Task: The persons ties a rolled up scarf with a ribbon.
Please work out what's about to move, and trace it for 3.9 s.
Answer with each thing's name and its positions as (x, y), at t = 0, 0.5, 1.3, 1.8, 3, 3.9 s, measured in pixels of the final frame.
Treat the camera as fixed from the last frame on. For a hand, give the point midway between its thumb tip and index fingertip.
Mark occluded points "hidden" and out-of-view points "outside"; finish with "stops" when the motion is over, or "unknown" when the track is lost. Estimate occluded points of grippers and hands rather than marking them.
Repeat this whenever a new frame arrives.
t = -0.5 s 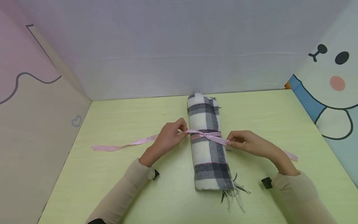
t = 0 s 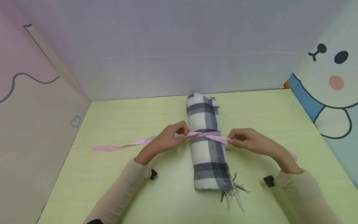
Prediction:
left hand: (185, 136) (187, 134) (175, 133) (172, 133) (120, 129) (88, 137)
right hand: (228, 143) (230, 140) (233, 138) (237, 137) (279, 131) (296, 134)

